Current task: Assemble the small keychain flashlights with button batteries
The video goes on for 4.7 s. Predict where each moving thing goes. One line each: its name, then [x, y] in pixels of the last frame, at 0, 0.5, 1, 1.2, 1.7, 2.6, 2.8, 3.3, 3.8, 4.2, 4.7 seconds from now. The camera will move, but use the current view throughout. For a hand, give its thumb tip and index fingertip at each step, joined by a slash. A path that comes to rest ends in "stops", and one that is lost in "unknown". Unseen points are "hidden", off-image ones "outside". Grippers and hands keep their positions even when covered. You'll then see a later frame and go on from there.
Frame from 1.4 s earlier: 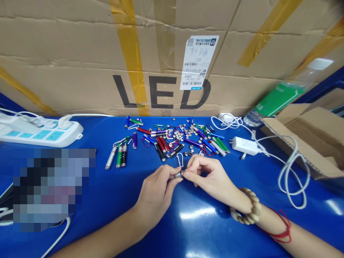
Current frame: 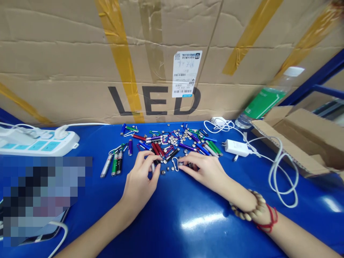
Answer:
green mini flashlight: [214, 148] [211, 145] [201, 152] [175, 188] [164, 180] [169, 183] [170, 184] [168, 178] [163, 175] [165, 177] [170, 182]
left hand: [157, 165]/[161, 160] [164, 173]/[171, 171] [171, 177]/[174, 165] [176, 184]/[176, 183] [169, 174]/[174, 172] [172, 183]/[173, 186] [173, 184]/[174, 187] [169, 179]/[172, 179] [166, 173]/[168, 176] [170, 175]/[170, 179] [173, 182]/[173, 184]
right hand: [182, 165]/[179, 162] [214, 146]/[214, 146] [193, 155]/[188, 148] [178, 192]/[170, 184] [178, 176]/[173, 172] [179, 177]/[176, 173] [178, 181]/[176, 180] [176, 187]/[170, 177] [176, 179]/[164, 175] [178, 175]/[172, 173] [178, 182]/[172, 178]

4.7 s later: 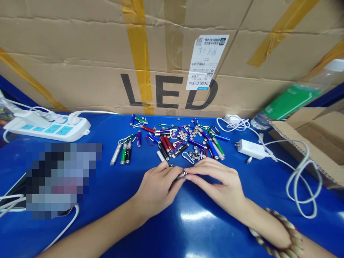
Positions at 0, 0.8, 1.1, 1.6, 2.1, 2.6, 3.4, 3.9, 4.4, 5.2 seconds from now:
green mini flashlight: [179, 177] [160, 165] [160, 164] [169, 170] [170, 174] [180, 175] [179, 175] [177, 176] [180, 179] [178, 176]
left hand: [183, 177]/[182, 179] [166, 161]/[170, 163] [166, 160]/[170, 162] [175, 170]/[171, 167] [176, 172]/[174, 171] [186, 179]/[185, 171] [181, 176]/[184, 171] [181, 177]/[184, 174] [184, 180]/[187, 179] [181, 177]/[185, 173]
right hand: [190, 178]/[184, 173] [181, 182]/[171, 172] [186, 171]/[179, 161] [196, 158]/[199, 144] [206, 158]/[204, 157] [198, 161]/[196, 160] [195, 160]/[191, 156] [202, 153]/[192, 148] [200, 153]/[191, 147] [198, 155]/[193, 152]

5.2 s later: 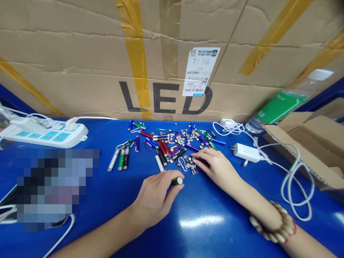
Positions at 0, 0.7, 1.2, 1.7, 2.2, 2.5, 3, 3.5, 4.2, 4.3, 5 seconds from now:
green mini flashlight: [176, 181] [174, 175] [180, 178] [181, 179] [183, 184] [182, 187] [184, 185] [181, 181] [180, 180] [181, 182] [181, 184]
small metal end cap: hidden [191, 159] [190, 171] [187, 178] [189, 184] [188, 187] [188, 185] [187, 180] [185, 181] [187, 183] [187, 183]
left hand: [179, 182]/[182, 178] [176, 176]/[181, 173] [183, 179]/[186, 176] [183, 181]/[187, 175] [183, 183]/[189, 181] [181, 186]/[185, 191] [181, 183]/[182, 186] [182, 182]/[187, 175] [179, 180]/[188, 180] [180, 182]/[187, 186] [183, 183]/[181, 187]
right hand: [195, 160]/[190, 157] [193, 161]/[192, 156] [190, 176]/[185, 168] [191, 181]/[184, 179] [187, 190]/[193, 189] [187, 197]/[193, 193] [184, 195]/[195, 190] [184, 186]/[191, 185] [192, 182]/[185, 183] [191, 182]/[188, 188] [184, 188]/[189, 191]

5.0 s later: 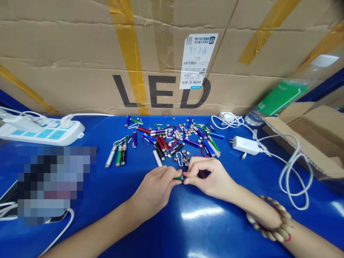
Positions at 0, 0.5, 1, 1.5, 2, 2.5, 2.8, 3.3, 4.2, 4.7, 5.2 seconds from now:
small metal end cap: [184, 177] [183, 175] [183, 173] [187, 182] [185, 181] [183, 176] [183, 175] [183, 173] [184, 179] [187, 185] [184, 179]
left hand: [180, 176]/[179, 181] [179, 176]/[179, 180] [177, 174]/[184, 170] [182, 181]/[188, 182] [179, 180]/[185, 180] [180, 178]/[183, 175] [179, 178]/[183, 173] [179, 178]/[184, 173] [178, 181]/[180, 186] [180, 184]/[185, 189] [178, 180]/[183, 182]
right hand: [181, 182]/[187, 184] [180, 180]/[195, 184] [182, 176]/[188, 176] [187, 179]/[188, 188] [182, 185]/[191, 190] [181, 178]/[196, 183] [181, 177]/[194, 182] [183, 173]/[186, 176] [190, 181]/[185, 185] [189, 188]/[189, 192] [181, 185]/[194, 188]

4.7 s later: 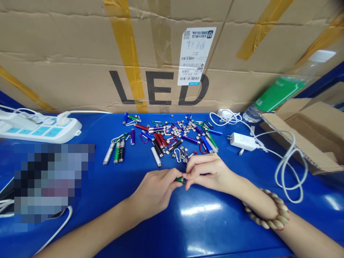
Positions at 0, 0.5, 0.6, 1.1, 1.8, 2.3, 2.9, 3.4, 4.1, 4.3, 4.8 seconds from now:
green mini flashlight: [179, 179] [177, 177] [176, 175] [177, 173] [173, 171] [175, 179] [177, 178] [175, 174] [176, 173] [176, 175] [174, 171]
small metal end cap: [184, 180] [182, 174] [181, 173] [181, 170] [180, 171] [183, 179] [181, 177] [181, 171] [182, 170] [181, 173] [179, 170]
left hand: [178, 179]/[182, 184] [176, 175]/[180, 177] [175, 175]/[179, 176] [176, 173]/[184, 166] [175, 173]/[181, 171] [177, 179]/[178, 184] [176, 175]/[177, 180] [176, 174]/[178, 174] [178, 175]/[183, 167] [178, 176]/[185, 168] [174, 172]/[181, 168]
right hand: [187, 183]/[186, 187] [178, 180]/[192, 183] [176, 178]/[192, 181] [177, 173]/[190, 178] [184, 174]/[178, 172] [186, 177]/[184, 183] [180, 179]/[184, 185] [179, 177]/[188, 179] [179, 176]/[187, 178] [178, 175]/[188, 179] [180, 174]/[179, 168]

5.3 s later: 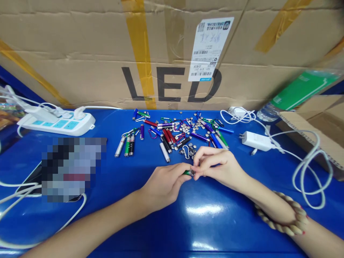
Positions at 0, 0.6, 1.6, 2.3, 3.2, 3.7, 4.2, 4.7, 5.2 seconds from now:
green mini flashlight: [187, 173] [187, 174] [186, 171] [185, 166] [184, 166] [183, 164] [185, 167] [187, 172] [188, 173]
small metal end cap: [192, 173] [192, 174] [191, 169] [190, 165] [190, 163] [188, 163] [191, 166] [192, 173] [193, 172]
left hand: [187, 174]/[196, 176] [188, 174]/[193, 175] [188, 174]/[193, 170] [184, 169]/[191, 166] [185, 167]/[191, 160] [181, 166]/[190, 160] [183, 169]/[191, 165] [184, 172]/[188, 175] [186, 171]/[188, 175]
right hand: [193, 170]/[193, 178] [188, 176]/[196, 180] [190, 174]/[196, 172] [190, 169]/[196, 172] [188, 166]/[195, 172] [189, 167]/[191, 166] [191, 168]/[191, 170] [196, 173]/[194, 179] [193, 173]/[196, 180]

